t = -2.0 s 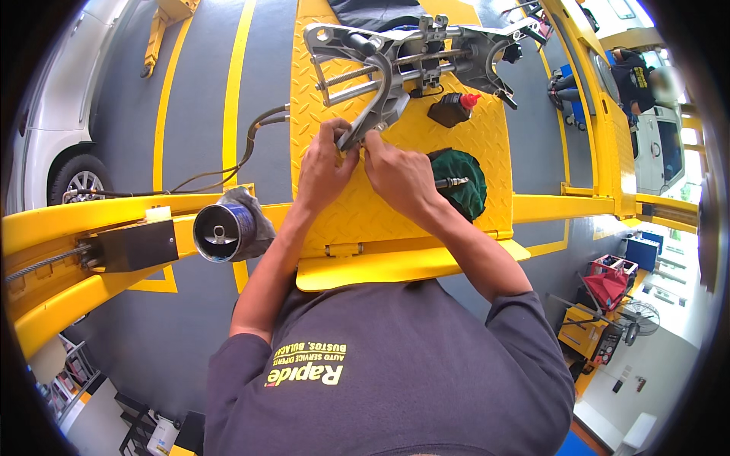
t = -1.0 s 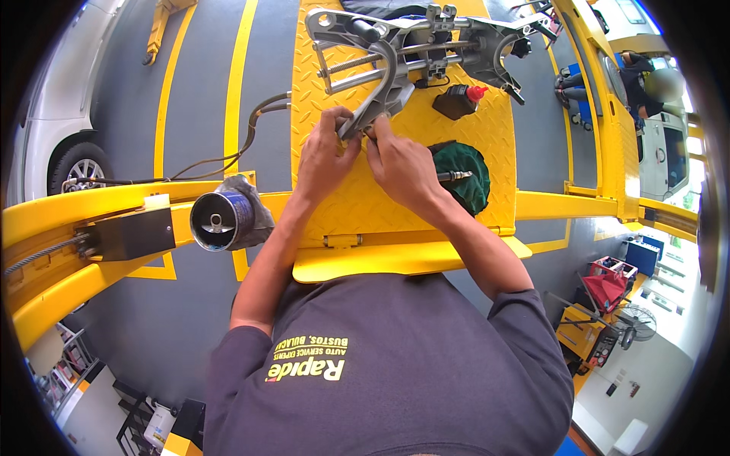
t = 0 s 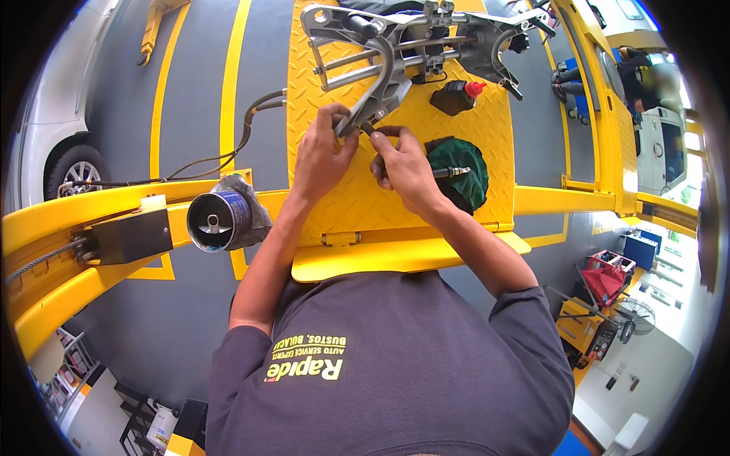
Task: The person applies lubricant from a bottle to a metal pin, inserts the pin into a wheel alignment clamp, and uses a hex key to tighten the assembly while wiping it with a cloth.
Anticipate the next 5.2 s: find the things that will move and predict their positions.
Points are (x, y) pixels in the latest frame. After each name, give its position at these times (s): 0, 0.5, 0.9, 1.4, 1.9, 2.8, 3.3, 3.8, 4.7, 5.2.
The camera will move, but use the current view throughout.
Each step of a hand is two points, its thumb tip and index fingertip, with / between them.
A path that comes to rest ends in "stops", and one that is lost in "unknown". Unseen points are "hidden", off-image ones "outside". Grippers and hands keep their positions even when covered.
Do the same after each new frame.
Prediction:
left hand: (356, 133)/(343, 113) (356, 133)/(343, 112) (356, 134)/(343, 113) (355, 133)/(342, 113) (355, 134)/(344, 114) (353, 134)/(341, 113) (355, 134)/(342, 113) (346, 133)/(343, 112) (329, 127)/(335, 121) (331, 126)/(337, 118)
right hand: (377, 133)/(372, 146) (378, 131)/(376, 151) (376, 135)/(374, 155) (367, 135)/(374, 161) (365, 135)/(372, 160) (370, 140)/(376, 165) (365, 130)/(369, 153) (369, 140)/(374, 163) (369, 142)/(375, 165) (366, 134)/(373, 157)

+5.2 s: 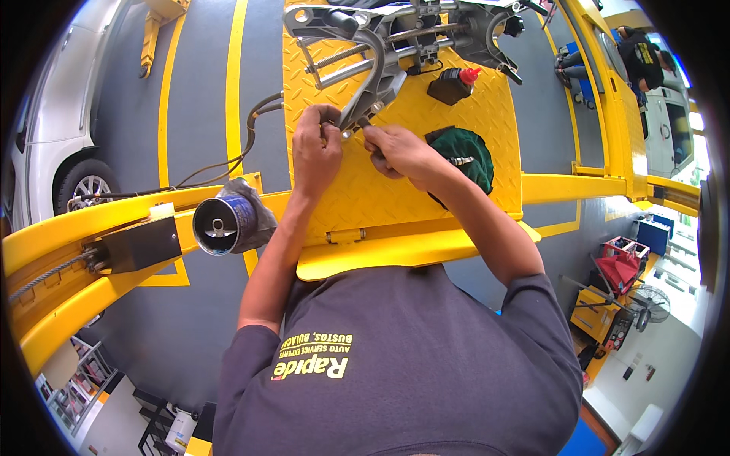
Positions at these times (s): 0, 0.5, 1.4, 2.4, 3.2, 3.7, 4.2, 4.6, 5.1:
dark metal hex key tool: (372, 137) (371, 137) (368, 142) (366, 140) (371, 139) (368, 139) (375, 146) (377, 154) (357, 155)
right hand: (364, 130)/(372, 152) (365, 134)/(377, 159) (360, 133)/(368, 153) (355, 130)/(364, 149) (367, 136)/(374, 161) (361, 135)/(367, 155) (380, 151)/(399, 176) (378, 163)/(396, 184) (358, 173)/(374, 185)

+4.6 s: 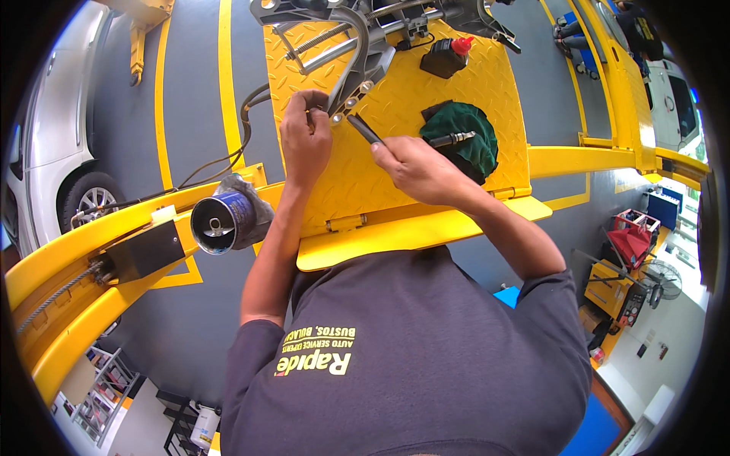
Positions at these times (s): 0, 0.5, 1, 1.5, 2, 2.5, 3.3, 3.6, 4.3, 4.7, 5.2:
dark metal hex key tool: (371, 136) (351, 138) (346, 133) (352, 130) (350, 125) (357, 133) (363, 133) (363, 132) (361, 127) stops
left hand: (317, 109)/(322, 100) (317, 108)/(323, 100) (327, 120)/(325, 102) (326, 118)/(324, 102) (332, 117)/(329, 102) (335, 114)/(331, 99) (316, 27)/(319, 34) (319, 25)/(320, 31) (321, 25)/(321, 26) (321, 26)/(321, 29) (321, 26)/(321, 20)
right hand: (373, 145)/(394, 166) (353, 158)/(371, 168) (360, 161)/(353, 121) (351, 138)/(362, 142) (349, 130)/(360, 145) (354, 127)/(355, 152) (359, 139)/(372, 151) (364, 138)/(377, 158) (360, 133)/(375, 145) (375, 146)/(385, 146) (372, 144)/(380, 140)

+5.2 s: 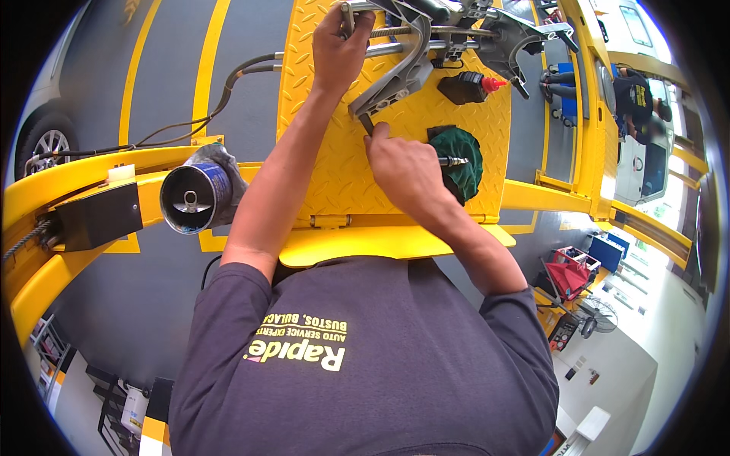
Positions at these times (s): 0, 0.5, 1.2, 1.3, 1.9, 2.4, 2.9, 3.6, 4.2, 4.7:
right hand: (373, 147)/(381, 144) (377, 124)/(352, 133) (370, 118)/(366, 136) (366, 124)/(365, 139) (366, 126)/(363, 144) (369, 143)/(378, 142) (364, 123)/(364, 144) (366, 122)/(364, 142) (373, 118)/(371, 134) (365, 124)/(364, 147)

